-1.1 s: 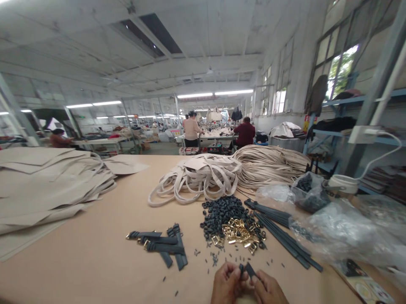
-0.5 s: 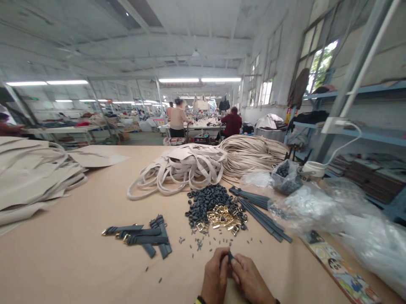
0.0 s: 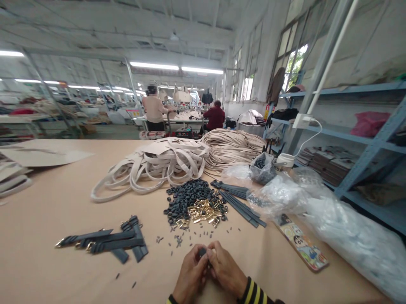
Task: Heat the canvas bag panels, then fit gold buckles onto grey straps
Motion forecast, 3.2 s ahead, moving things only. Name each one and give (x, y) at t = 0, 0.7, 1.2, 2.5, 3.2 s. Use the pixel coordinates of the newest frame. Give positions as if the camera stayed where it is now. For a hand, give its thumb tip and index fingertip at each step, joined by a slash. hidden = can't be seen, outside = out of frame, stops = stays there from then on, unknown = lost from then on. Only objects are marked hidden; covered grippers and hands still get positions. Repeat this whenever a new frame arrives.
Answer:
grey strap: (203, 253) (214, 244) (216, 237) (215, 250) (209, 254)
left hand: (212, 251)/(209, 255) (197, 235)/(199, 237) (198, 221)/(201, 222) (209, 240)/(206, 244) (216, 256)/(214, 258)
right hand: (209, 249)/(208, 256) (217, 248)/(220, 257) (218, 240)/(221, 249) (218, 254)/(214, 260) (216, 258)/(215, 262)

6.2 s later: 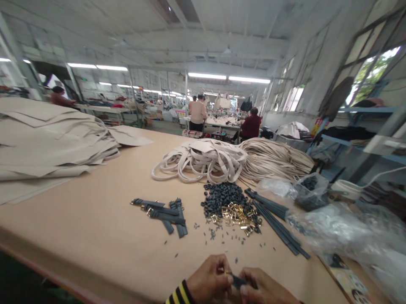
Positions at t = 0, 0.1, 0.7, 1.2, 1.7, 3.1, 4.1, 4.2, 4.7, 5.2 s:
grey strap: (239, 282) (240, 283) (243, 263) (256, 256) (247, 253) (252, 266) (251, 272) (250, 273) (218, 220) (169, 202)
gold buckle: (228, 274) (230, 272) (233, 257) (234, 251) (233, 250) (234, 259) hidden hidden hidden hidden
small grey keeper loop: hidden hidden hidden hidden (250, 254) (259, 269) (250, 272) hidden hidden hidden
left hand: (237, 281)/(229, 277) (238, 283)/(230, 279) (243, 264)/(238, 268) (244, 254)/(241, 261) (243, 252)/(240, 258) (245, 258)/(240, 265) (248, 268)/(244, 275) (248, 268)/(245, 276) (209, 215)/(205, 218) (169, 193)/(163, 191)
right hand: (238, 287)/(239, 294) (241, 285)/(241, 297) (244, 269)/(245, 276) (254, 224)/(257, 228) (252, 253)/(252, 254) (261, 271)/(262, 278) (251, 274)/(257, 296) (250, 274)/(259, 299) (267, 228)/(266, 232) (275, 220)/(274, 223)

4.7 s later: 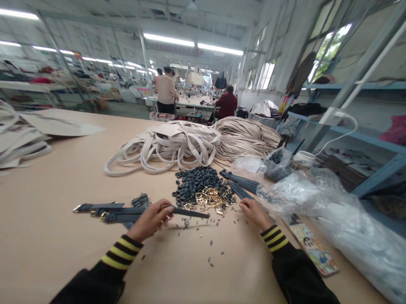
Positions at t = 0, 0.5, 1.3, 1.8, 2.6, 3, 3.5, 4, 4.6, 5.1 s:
grey strap: (186, 213) (128, 202) (132, 204) stops
grey strap: hidden (240, 192) (216, 249) (222, 239) (227, 265) (223, 255) (219, 253) (215, 248) (219, 234) (220, 234)
left hand: (175, 209)/(172, 212) (125, 192)/(118, 190) (197, 230)/(197, 235) (198, 230)/(195, 235) (204, 230)/(203, 242) (206, 236)/(209, 241) (208, 240)/(207, 239) (214, 248)/(217, 249) (192, 207)/(194, 210) (206, 213)/(204, 215)
right hand: (239, 207)/(238, 210) (246, 197)/(246, 199) (230, 251)/(232, 263) (245, 240)/(247, 242) (218, 258)/(214, 267) (220, 248)/(218, 260) (215, 254)/(217, 255) (214, 249)/(216, 253) (220, 235)/(220, 243) (221, 233)/(217, 241)

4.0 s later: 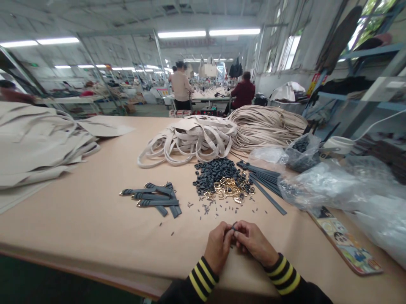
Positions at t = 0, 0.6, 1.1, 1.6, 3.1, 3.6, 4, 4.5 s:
grey strap: (233, 231) (238, 219) (238, 219) (235, 227) (236, 220) (241, 216) (239, 222) (238, 230)
gold buckle: hidden hidden hidden hidden hidden (230, 217) (231, 228) (227, 219)
small grey keeper loop: hidden hidden (221, 201) (230, 224) (232, 214) (239, 211) (236, 217) (234, 224)
left hand: (232, 231)/(236, 232) (211, 193)/(213, 196) (224, 199)/(223, 202) (228, 220)/(226, 223) (211, 194)/(213, 196) (234, 218)/(230, 223) (233, 225)/(233, 230) (230, 217)/(229, 220)
right hand: (232, 231)/(234, 235) (238, 219)/(238, 227) (239, 218)/(236, 225) (235, 228)/(239, 241) (236, 221)/(236, 227) (236, 219)/(234, 222) (233, 226)/(236, 231) (239, 229)/(237, 232)

